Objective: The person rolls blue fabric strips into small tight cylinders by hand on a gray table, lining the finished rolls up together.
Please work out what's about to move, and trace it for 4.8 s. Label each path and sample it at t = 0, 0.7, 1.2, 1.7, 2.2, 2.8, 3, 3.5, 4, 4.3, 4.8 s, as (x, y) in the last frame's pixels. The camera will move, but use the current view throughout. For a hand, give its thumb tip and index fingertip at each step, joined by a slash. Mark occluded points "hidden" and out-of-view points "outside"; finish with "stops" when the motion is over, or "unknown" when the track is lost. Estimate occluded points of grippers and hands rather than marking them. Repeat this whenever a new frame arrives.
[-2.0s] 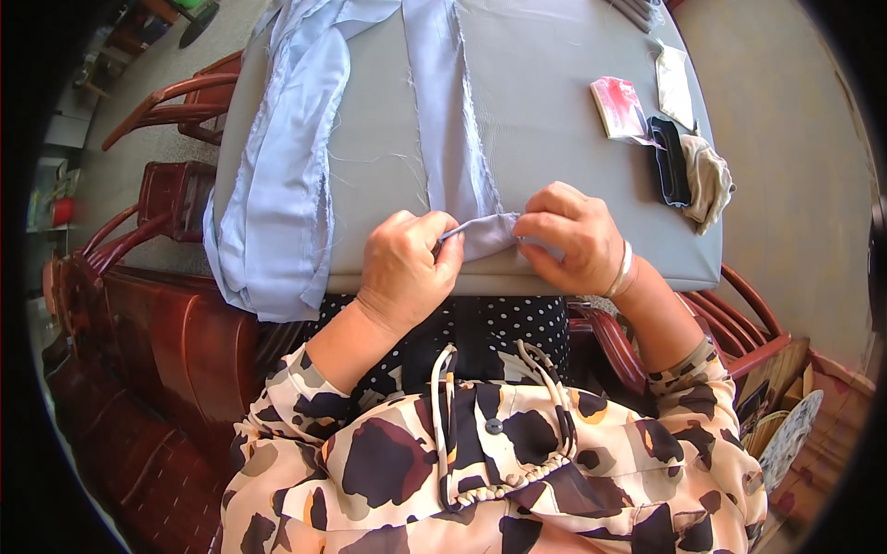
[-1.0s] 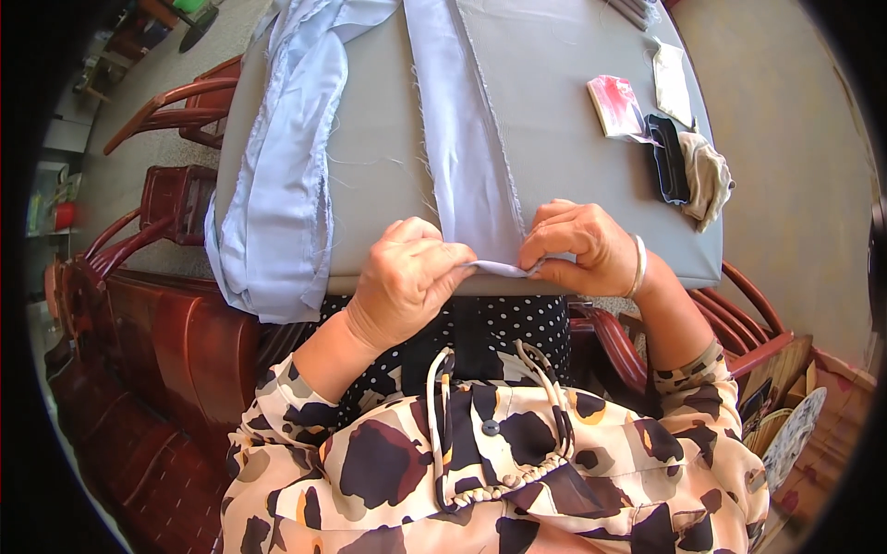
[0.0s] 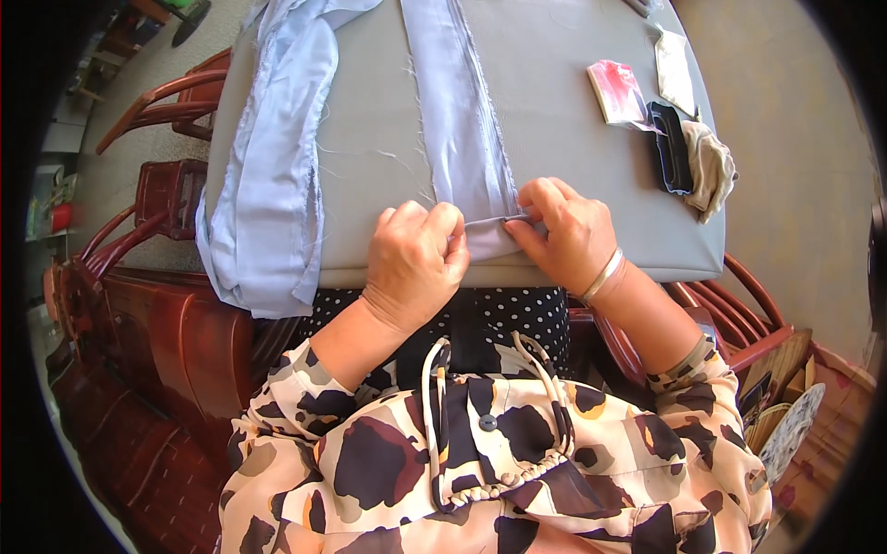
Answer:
light blue fabric strip: (462, 145) (462, 142) (486, 158) (474, 149) (473, 150) (468, 143) (464, 140) (461, 140) (462, 138) (472, 136) (466, 142)
left hand: (452, 234)/(457, 228) (465, 266)/(474, 240) (479, 280)/(482, 273) (468, 250)/(471, 235) (479, 273)/(478, 247) (465, 251)/(471, 244) (456, 228)/(459, 220) (449, 217)/(449, 195) (458, 231)/(462, 209) (459, 237)/(468, 220) (459, 243)/(466, 233)
right hand: (511, 221)/(531, 212) (533, 235)/(517, 220) (560, 275)/(542, 272) (535, 237)/(533, 221) (541, 254)/(527, 238) (539, 256)/(526, 236) (531, 234)/(523, 217) (512, 209)/(514, 189) (516, 220)/(506, 210) (529, 229)/(525, 224) (525, 257)/(513, 239)

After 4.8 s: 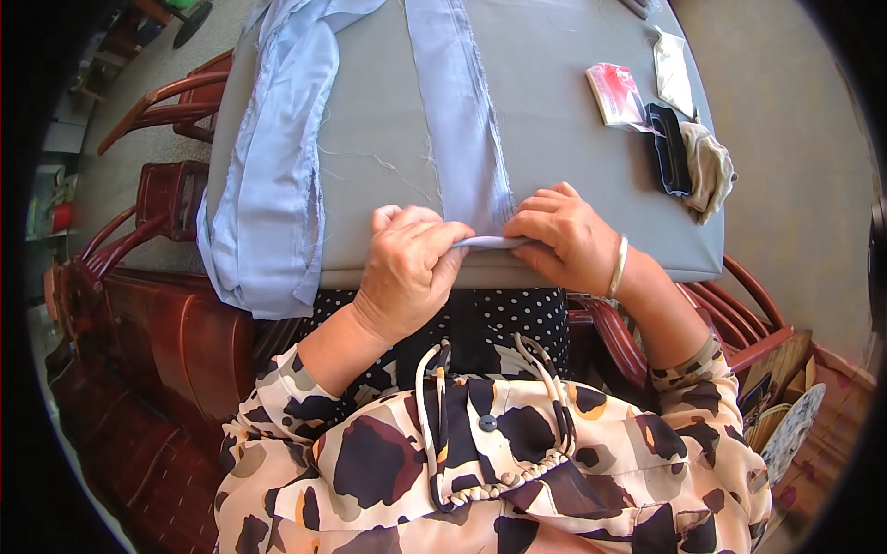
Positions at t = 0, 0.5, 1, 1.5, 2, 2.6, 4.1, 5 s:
left hand: (459, 244)/(466, 235) (451, 224)/(453, 217) (449, 222)/(452, 213) (471, 242)/(486, 212) (464, 261)/(481, 254) (471, 245)/(472, 240) (470, 241)/(471, 229) (459, 234)/(468, 208)
right hand: (524, 258)/(512, 240) (507, 215)/(520, 202) (529, 237)/(514, 222) (536, 229)/(521, 212) (541, 247)/(514, 233) (517, 247)/(536, 244) (527, 244)/(523, 232) (521, 234)/(507, 220)

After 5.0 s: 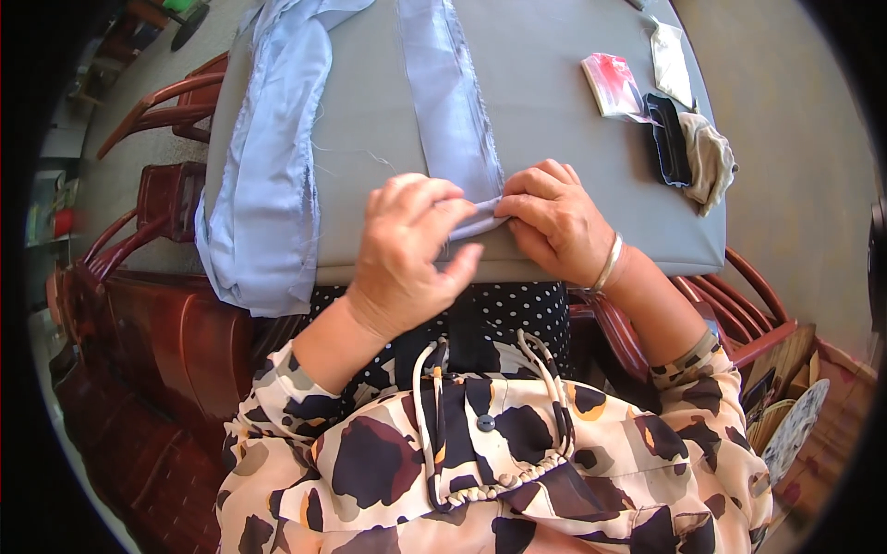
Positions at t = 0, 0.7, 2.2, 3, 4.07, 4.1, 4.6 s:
left hand: (453, 229)/(462, 203) (480, 258)/(480, 249) (470, 257)/(481, 247) (461, 219)/(455, 206) (463, 245)/(462, 239) (460, 241)/(459, 235) (458, 226)/(441, 212)
right hand: (518, 228)/(503, 214) (537, 256)/(522, 246) (533, 252)/(516, 242) (517, 241)/(501, 219) (513, 242)/(514, 227) (511, 238)/(513, 223) (524, 231)/(518, 208)

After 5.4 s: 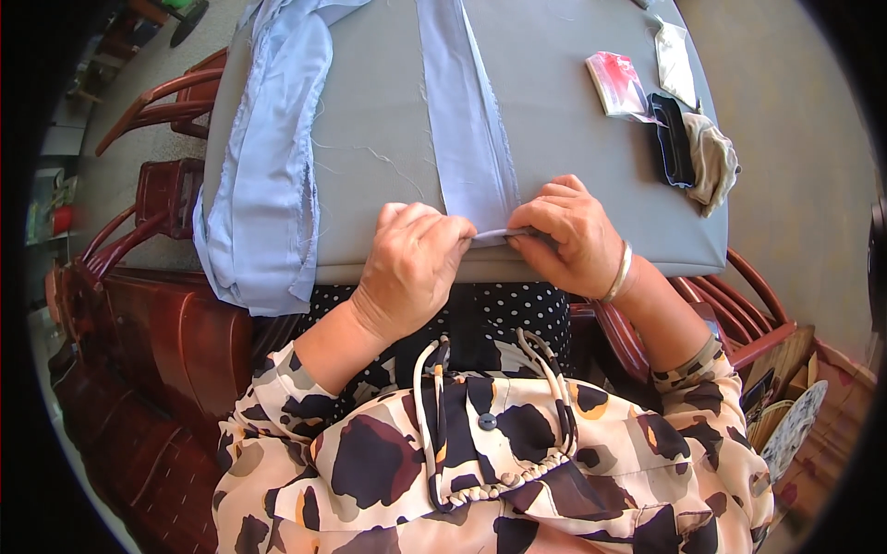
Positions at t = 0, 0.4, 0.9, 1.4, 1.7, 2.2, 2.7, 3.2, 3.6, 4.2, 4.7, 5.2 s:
left hand: (462, 239)/(464, 235) (463, 203)/(457, 202) (455, 206)/(439, 190) (460, 253)/(471, 244) (460, 237)/(464, 227) (455, 213)/(441, 199) (458, 235)/(468, 214) (459, 220)/(455, 205) (457, 219)/(452, 202) (459, 251)/(470, 238) (458, 255)/(467, 244) (462, 245)/(468, 236)
right hand: (517, 246)/(516, 235) (512, 214)/(520, 197) (518, 226)/(506, 209) (527, 263)/(518, 248) (513, 250)/(513, 232) (520, 215)/(525, 197) (523, 226)/(510, 211) (522, 220)/(523, 201) (522, 234)/(511, 212) (514, 249)/(501, 221) (524, 241)/(504, 221) (542, 235)/(517, 224)

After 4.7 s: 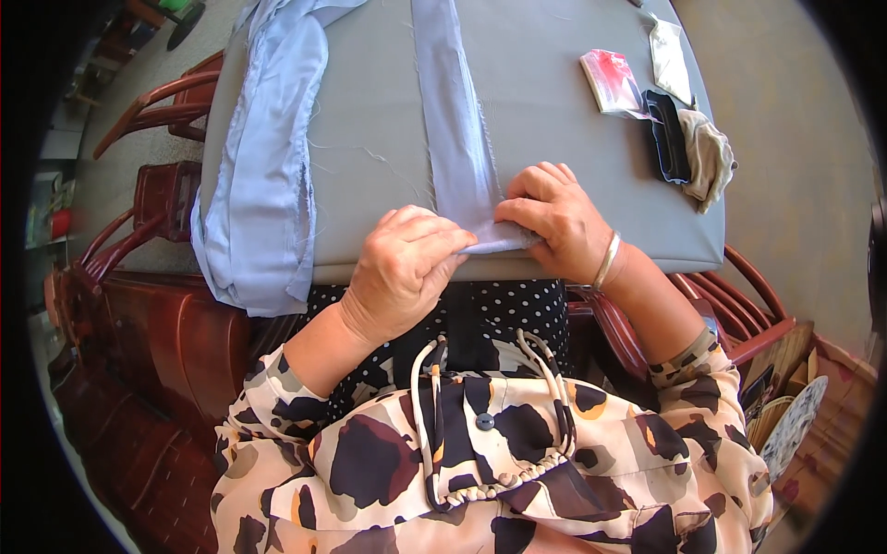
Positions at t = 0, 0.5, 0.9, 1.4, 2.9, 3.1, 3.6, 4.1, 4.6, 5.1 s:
left hand: (456, 253)/(465, 242) (460, 242)/(466, 233) (458, 240)/(465, 233) (450, 217)/(447, 215) (460, 216)/(460, 202) (456, 211)/(441, 197) (467, 236)/(461, 207) (467, 227)/(470, 215) (457, 199)/(448, 190) (463, 206)/(460, 191)
right hand: (522, 239)/(501, 219) (539, 233)/(515, 222) (524, 249)/(510, 225) (507, 221)/(529, 228) (506, 225)/(508, 204) (506, 210)/(510, 190) (506, 225)/(496, 207) (517, 234)/(510, 219) (508, 202)/(516, 181) (510, 213)/(496, 199)

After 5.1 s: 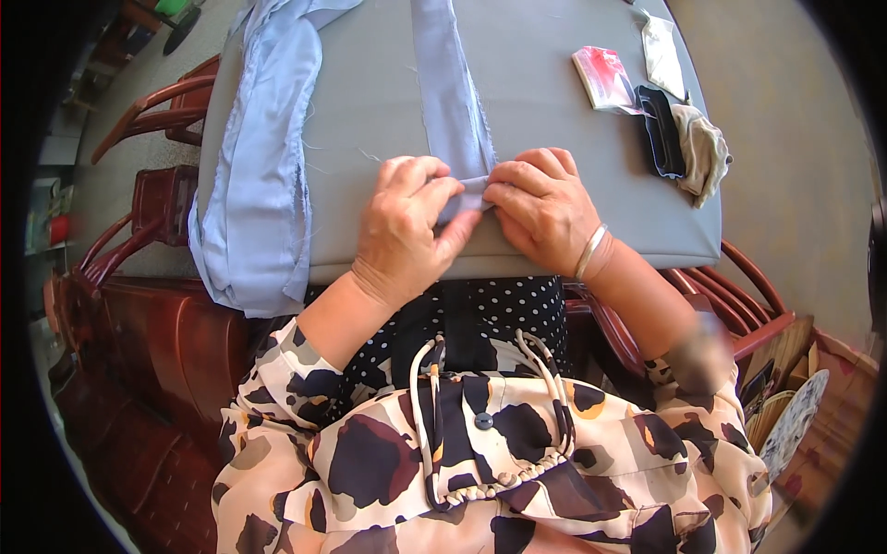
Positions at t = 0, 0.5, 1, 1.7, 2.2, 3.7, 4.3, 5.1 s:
left hand: (459, 205)/(455, 189) (465, 219)/(464, 206) (454, 197)/(437, 179) (462, 227)/(465, 212) (462, 195)/(450, 186) (451, 180)/(441, 165) (459, 213)/(469, 197) (455, 217)/(443, 196)
right hand: (506, 210)/(491, 197) (510, 215)/(506, 199) (518, 210)/(506, 183) (513, 218)/(508, 204) (519, 193)/(521, 172) (511, 192)/(514, 166) (509, 215)/(503, 201) (503, 223)/(489, 201)

